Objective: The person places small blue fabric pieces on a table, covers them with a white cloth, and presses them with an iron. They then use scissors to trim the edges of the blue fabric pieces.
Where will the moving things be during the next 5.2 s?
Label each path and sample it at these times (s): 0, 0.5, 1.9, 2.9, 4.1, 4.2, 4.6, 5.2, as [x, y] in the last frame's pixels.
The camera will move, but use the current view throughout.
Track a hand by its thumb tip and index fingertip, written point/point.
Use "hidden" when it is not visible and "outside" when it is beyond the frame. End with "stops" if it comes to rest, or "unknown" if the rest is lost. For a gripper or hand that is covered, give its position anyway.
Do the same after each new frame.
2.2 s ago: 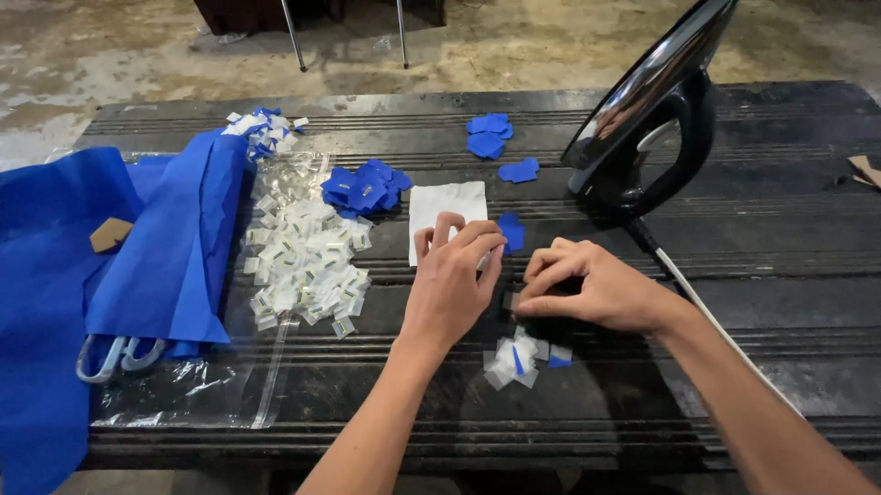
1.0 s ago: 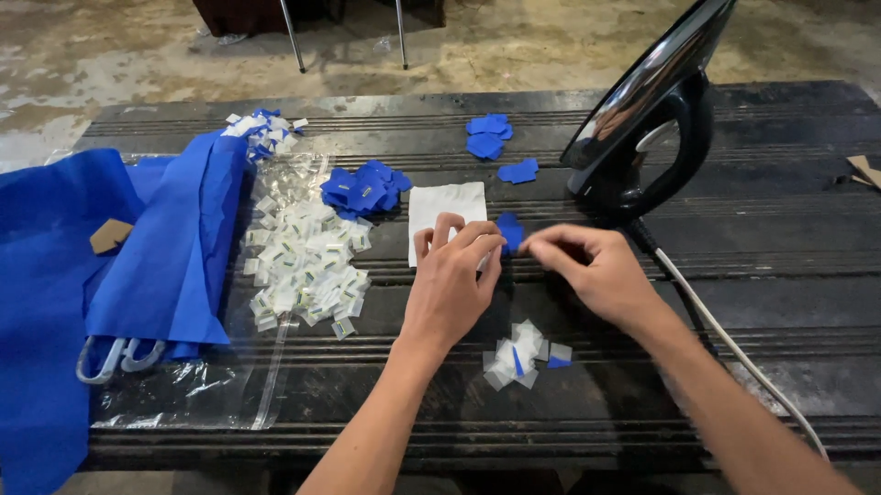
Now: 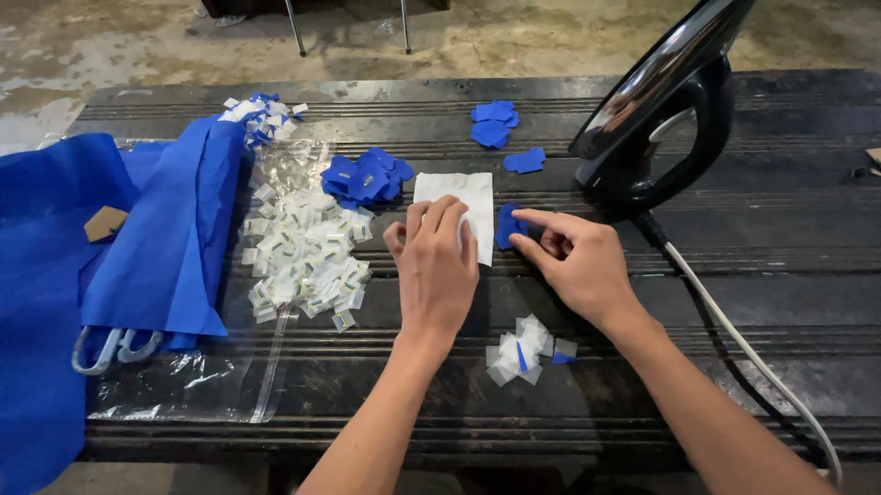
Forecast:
left hand: [463, 224]/[468, 212] [347, 243]/[322, 226] [515, 248]/[507, 199] [513, 243]/[515, 227] [504, 236]/[511, 231] [505, 237]/[510, 233] [489, 240]/[496, 218] [503, 246]/[505, 241]
right hand: [519, 239]/[517, 215] [524, 232]/[518, 219] [517, 231]/[511, 231] [518, 229]/[514, 228] [502, 245]/[510, 230] [501, 247]/[509, 230] [508, 239]/[515, 224] [510, 231]/[506, 225]

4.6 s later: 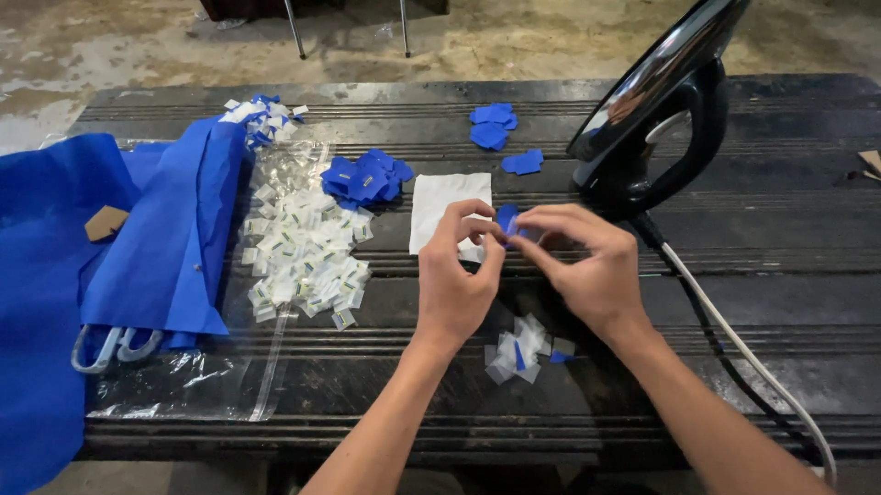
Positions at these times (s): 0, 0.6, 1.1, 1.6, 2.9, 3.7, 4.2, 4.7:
left hand: [487, 239]/[494, 217] [501, 245]/[502, 240] stops
right hand: [506, 238]/[512, 223] [508, 230]/[503, 224] [510, 230]/[505, 224] [512, 229]/[507, 202] [510, 233]/[509, 202] [508, 233]/[503, 208] stops

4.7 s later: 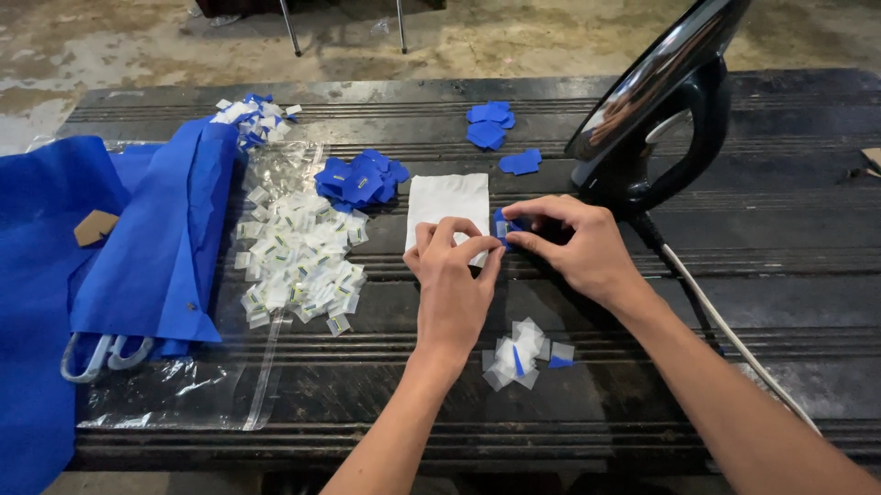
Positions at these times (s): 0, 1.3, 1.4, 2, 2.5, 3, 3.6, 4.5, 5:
white cloth: [447, 214] [447, 214] [447, 214] [447, 214] [445, 211] [467, 193] [534, 205] [512, 235] [509, 239]
left hand: [500, 249]/[498, 250] [501, 250]/[499, 249] [500, 248]/[498, 249] [482, 265]/[467, 228] [464, 260]/[457, 232] [470, 232]/[480, 211] [455, 228]/[451, 193] [482, 237]/[476, 227] [484, 236]/[476, 226]
right hand: [507, 236]/[504, 212] [508, 238]/[507, 208] [511, 238]/[512, 207] [534, 211]/[526, 199] [541, 209]/[529, 201] [544, 198]/[522, 222] [563, 190]/[556, 223] [531, 225]/[548, 192] [531, 224]/[546, 187]

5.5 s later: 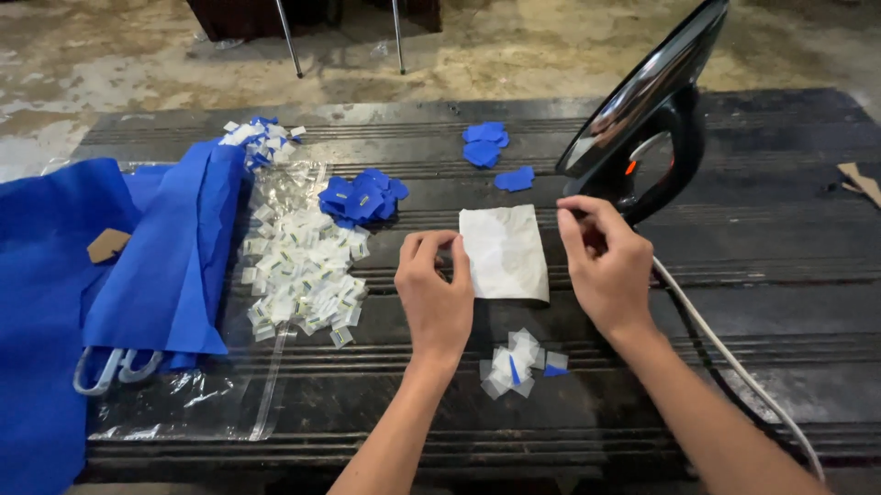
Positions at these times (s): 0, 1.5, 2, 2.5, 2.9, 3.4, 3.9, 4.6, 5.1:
black clothes iron: [640, 124] [591, 223] [610, 244] [617, 252] [618, 251] [617, 251] [613, 241] [620, 247] [626, 111]
left hand: [458, 241]/[461, 240] [439, 242]/[449, 242] [444, 242]/[452, 244] [471, 247]/[457, 246] stops
right hand: [566, 215]/[560, 209] [568, 160]/[605, 173] [574, 192]/[614, 201] [569, 209]/[612, 211] [569, 209]/[613, 212] [567, 205]/[615, 217] [566, 196]/[611, 210] [578, 203]/[616, 204] [688, 78]/[686, 112]

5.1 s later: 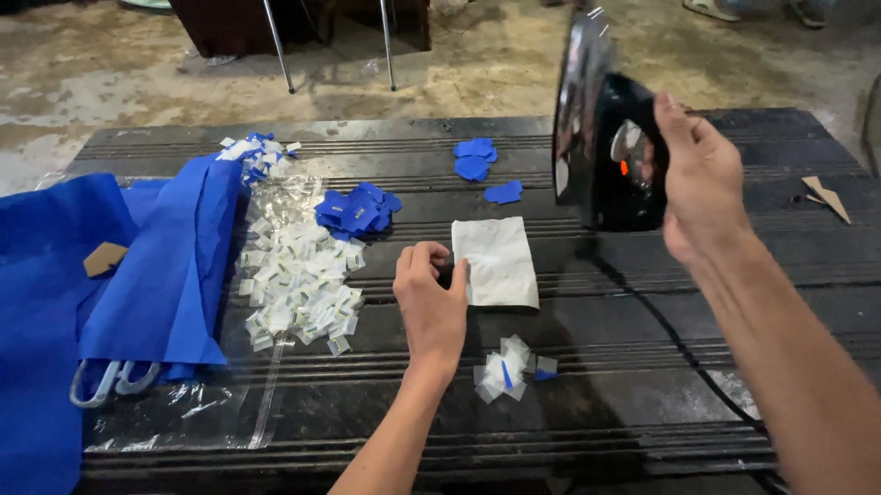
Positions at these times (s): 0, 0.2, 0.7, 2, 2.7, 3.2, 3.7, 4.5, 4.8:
black clothes iron: [606, 131] [616, 132] [614, 148] [614, 157] stops
white cloth: [494, 263] [494, 263] [494, 263] [486, 236] [489, 235] [444, 224] [445, 237] [423, 235] [423, 235]
left hand: [463, 261]/[452, 262] [464, 260]/[453, 262] [461, 260]/[453, 259] [481, 253]/[484, 245] [472, 250]/[472, 234] [442, 245]/[447, 227] [471, 256]/[468, 258] [474, 266]/[477, 224] [492, 277]/[483, 221]
right hand: [660, 101]/[660, 131] [680, 117]/[664, 126] [676, 148]/[665, 167] [548, 248]/[548, 243] [510, 274]/[508, 260] [505, 269]/[502, 260] [507, 251]/[502, 240] [502, 263]/[501, 249] [502, 262]/[501, 250]

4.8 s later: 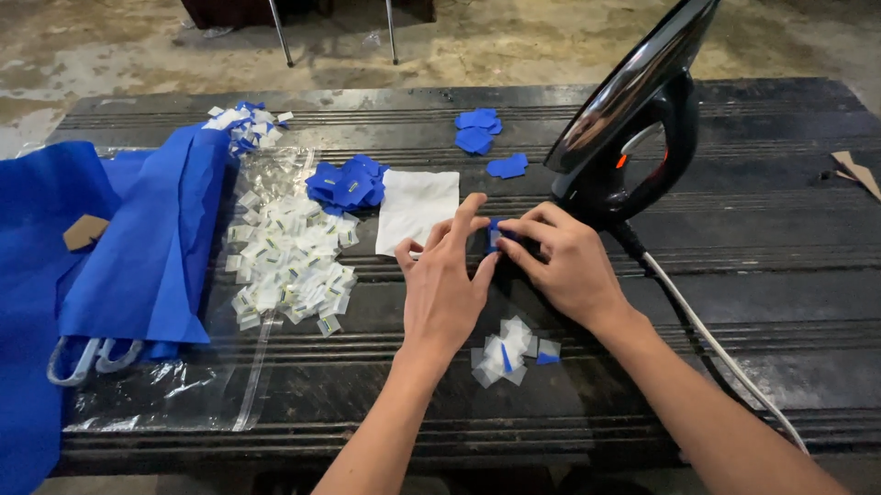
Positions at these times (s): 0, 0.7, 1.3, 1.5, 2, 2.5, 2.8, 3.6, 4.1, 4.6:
left hand: [492, 257]/[483, 196] [494, 258]/[485, 185] [492, 260]/[474, 189] [494, 261]/[474, 189] [492, 258]/[474, 188] [494, 259]/[474, 190] [494, 259]/[474, 189] [492, 261]/[467, 187] stops

